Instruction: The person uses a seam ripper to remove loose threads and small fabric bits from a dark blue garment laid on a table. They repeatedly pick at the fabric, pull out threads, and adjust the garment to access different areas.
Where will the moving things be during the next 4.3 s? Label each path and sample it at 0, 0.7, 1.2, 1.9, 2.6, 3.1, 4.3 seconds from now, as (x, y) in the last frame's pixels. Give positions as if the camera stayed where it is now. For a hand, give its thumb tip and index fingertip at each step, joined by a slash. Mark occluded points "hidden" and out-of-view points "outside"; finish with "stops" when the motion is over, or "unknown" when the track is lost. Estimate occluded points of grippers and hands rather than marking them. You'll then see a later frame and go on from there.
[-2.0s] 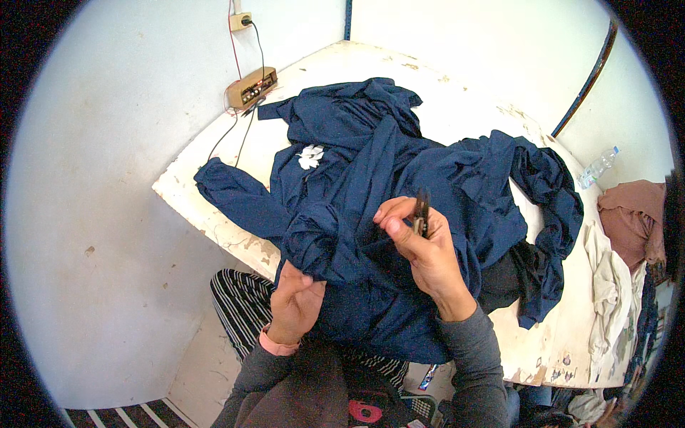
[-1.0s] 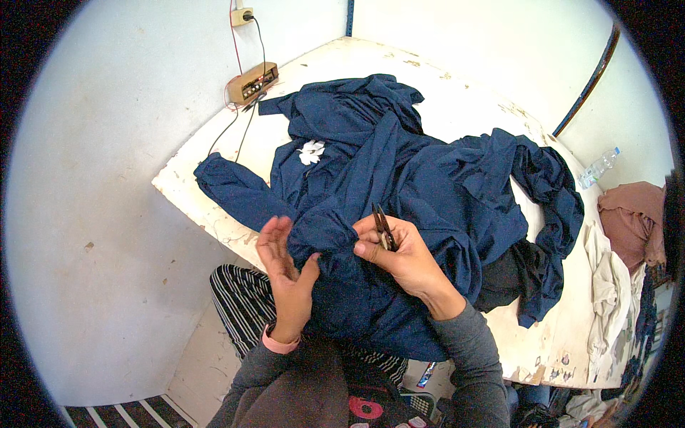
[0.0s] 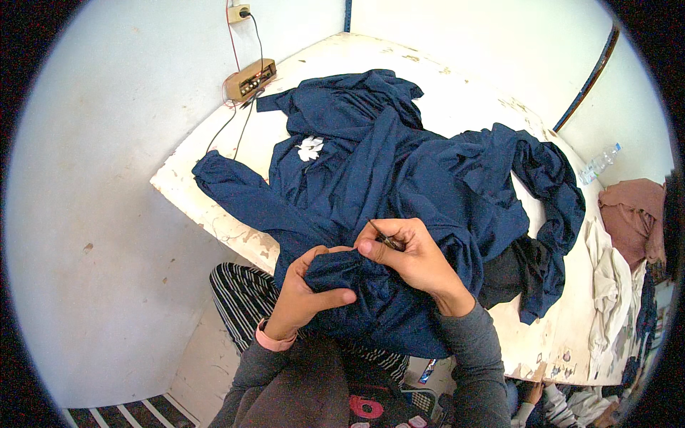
black thread snips: (390, 242) (391, 234) (387, 229) (392, 227) (388, 262) (384, 255) (390, 243)
left hand: (356, 289)/(340, 260) (360, 293)/(339, 245) (352, 276)/(342, 258) (337, 276)/(350, 230) (339, 271)/(337, 220) (344, 277)/(349, 231) (353, 278)/(344, 221)
right hand: (354, 251)/(357, 255) (361, 238)/(366, 238) (368, 236)/(374, 227) (371, 238)/(380, 223) (374, 271)/(384, 250) (373, 262)/(386, 250) (374, 252)/(388, 240)

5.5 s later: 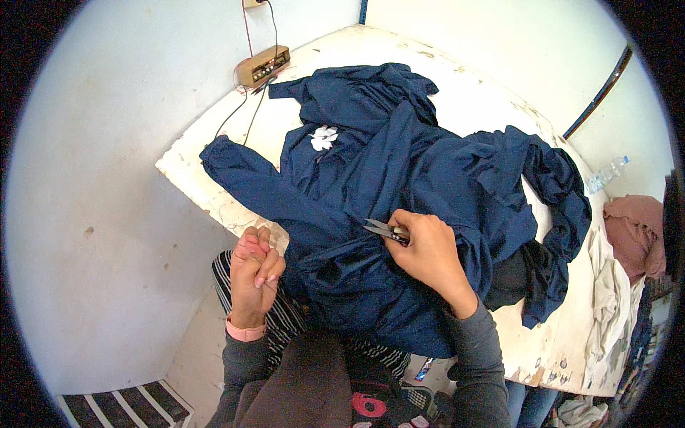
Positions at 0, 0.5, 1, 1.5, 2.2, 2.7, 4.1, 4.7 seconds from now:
dark blue shirt with white flower: (375, 209) (375, 209) (375, 209) (375, 209) (386, 220) (394, 215) stops
black thread snips: (389, 231) (364, 245) (339, 254) (316, 261) (449, 305) (431, 270) (405, 289) (403, 284)
left hand: (263, 247)/(254, 240) (251, 228)/(261, 223) (263, 226)/(273, 222) (193, 223)/(181, 218) (380, 288)/(376, 278) (387, 298)/(384, 279) (368, 267)/(365, 265) (353, 269)/(351, 261)
right hand: (390, 236)/(395, 232) (355, 254)/(367, 234) (297, 256)/(299, 247) (324, 279)/(307, 241) (409, 319)/(422, 295) (400, 275)/(407, 262) (398, 296)/(413, 284) (387, 288)/(401, 274)

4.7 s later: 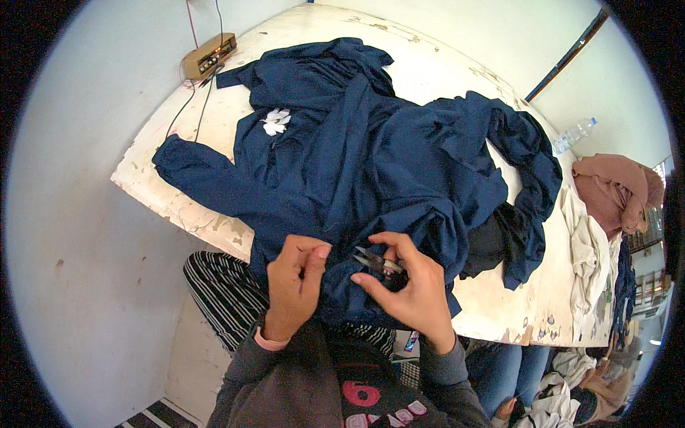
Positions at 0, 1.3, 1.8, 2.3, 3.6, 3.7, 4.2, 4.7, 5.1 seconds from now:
dark blue shirt with white flower: (355, 193) (346, 187) (340, 189) (350, 189) (347, 185) (346, 186) (347, 192) stops
black thread snips: (379, 264) (393, 252) (397, 323) (362, 277) (400, 279) (388, 296) (380, 308) (373, 320) (368, 329)
left hand: (324, 254)/(321, 247) (328, 279)/(316, 260) (251, 226)/(258, 205) (254, 242)/(276, 222) (295, 271)/(295, 252) (300, 273)/(299, 254) (339, 284)/(334, 276) (312, 256)/(325, 257) (297, 246)/(312, 245)
right hand: (362, 270)/(375, 254) (347, 244)/(346, 230) (363, 337)/(363, 331) (341, 285)/(337, 268) (375, 254)/(385, 248) (369, 261)/(371, 253) (360, 302)/(348, 303) (363, 300)/(353, 298) (367, 302)/(364, 297)

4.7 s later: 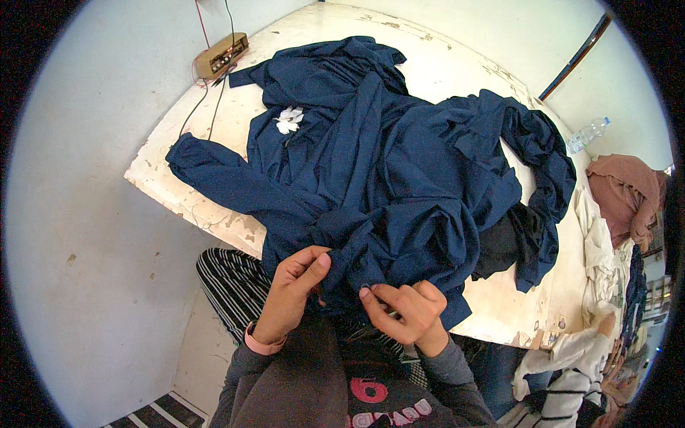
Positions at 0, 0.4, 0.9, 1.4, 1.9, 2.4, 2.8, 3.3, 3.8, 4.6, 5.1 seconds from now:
dark blue shirt with white flower: (362, 190) (364, 189) (362, 187) (363, 188) (375, 189) (335, 182) (346, 187) (358, 184) (360, 186) (354, 210) (388, 198)
black thread snips: (383, 319) (378, 328) (399, 311) (512, 280) (290, 341) (356, 204) (407, 275) (364, 285) (373, 297) (554, 256) (601, 237)
left hand: (324, 254)/(337, 255) (309, 244)/(325, 243) (328, 265)/(341, 262) (366, 353)/(373, 336) (292, 279)/(294, 254) (277, 291)/(316, 279) (347, 267)/(346, 218) (350, 279)/(339, 260) (338, 280)/(316, 266) (196, 226)/(198, 211) (281, 233)/(279, 233)
right hand: (374, 299)/(363, 297) (377, 301)/(374, 296) (378, 289)/(388, 269) (476, 262)/(489, 248) (290, 356)/(266, 330) (331, 205)/(338, 198) (366, 271)/(371, 259) (364, 285)/(374, 261) (354, 302)/(348, 262) (450, 240)/(451, 231) (595, 214)/(598, 209)

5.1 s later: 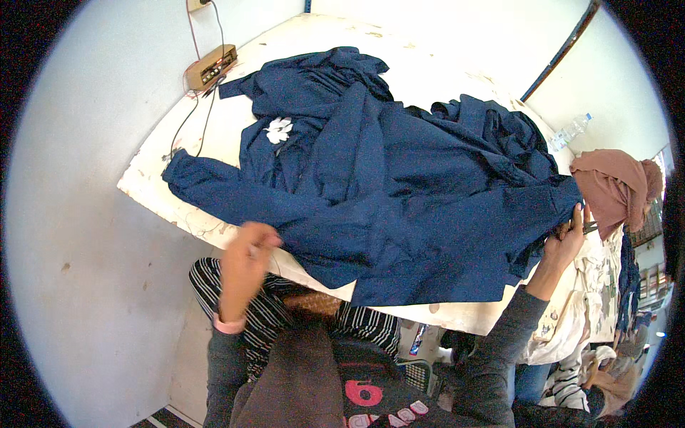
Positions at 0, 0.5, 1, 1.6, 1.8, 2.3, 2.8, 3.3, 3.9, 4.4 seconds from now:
dark blue shirt with white flower: (375, 203) (345, 183) (339, 187) (335, 178) (308, 161) (313, 170) (312, 175) stops
black thread snips: (585, 227) (549, 226) (493, 226) (497, 79) (383, 80) (381, 232) (366, 242) (369, 254) (374, 249) (355, 260)
left hand: (274, 237)/(271, 237) (158, 158)/(142, 145) (329, 290)/(346, 272) (308, 233)/(326, 209) (265, 227)/(277, 204) (284, 240)/(277, 214) (288, 253)/(283, 222) (286, 269)/(302, 241) (266, 236)/(264, 219) (299, 259)/(287, 249)
right hand: (578, 206)/(581, 201) (516, 182)/(515, 172) (463, 219)/(482, 196) (483, 74)/(483, 45) (363, 78)/(353, 45) (364, 242)/(371, 216) (345, 247)/(348, 224) (346, 251)/(347, 241) (349, 253)/(357, 232) (331, 259)/(325, 247)

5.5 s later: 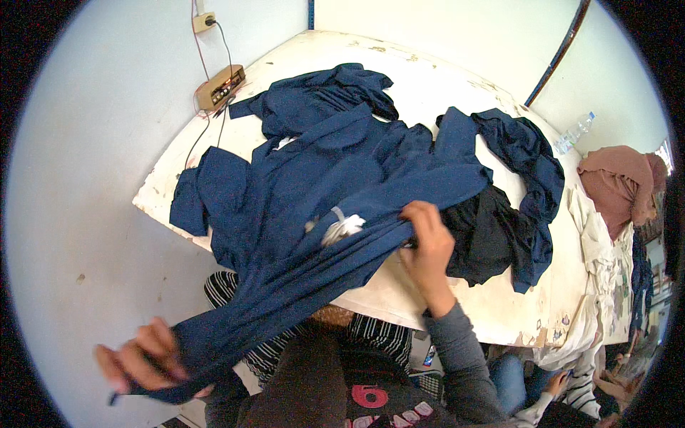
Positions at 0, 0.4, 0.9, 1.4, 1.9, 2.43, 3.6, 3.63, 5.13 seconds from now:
dark blue shirt with white flower: (316, 214) (312, 210) (335, 190) (330, 211) (316, 213) (324, 213) (310, 215) (308, 216) (307, 206)
black thread snips: (410, 242) (518, 188) (568, 142) (554, 179) (448, 151) (420, 216) (500, 214) (498, 211) (391, 264)
left hand: (138, 388)/(126, 372) (85, 231)/(78, 210) (140, 208)/(148, 203) (252, 217)/(259, 188) (224, 182)/(225, 181) (190, 194)/(191, 192) (124, 207)/(135, 200) (125, 208)/(135, 201) (351, 256)/(350, 246)
right hand: (404, 239)/(404, 214) (511, 182)/(506, 158) (554, 131)/(544, 114) (533, 155)/(529, 141) (432, 149)/(446, 140) (440, 230)/(440, 208) (480, 231)/(490, 222) (478, 227)/(488, 218) (376, 264)/(384, 254)

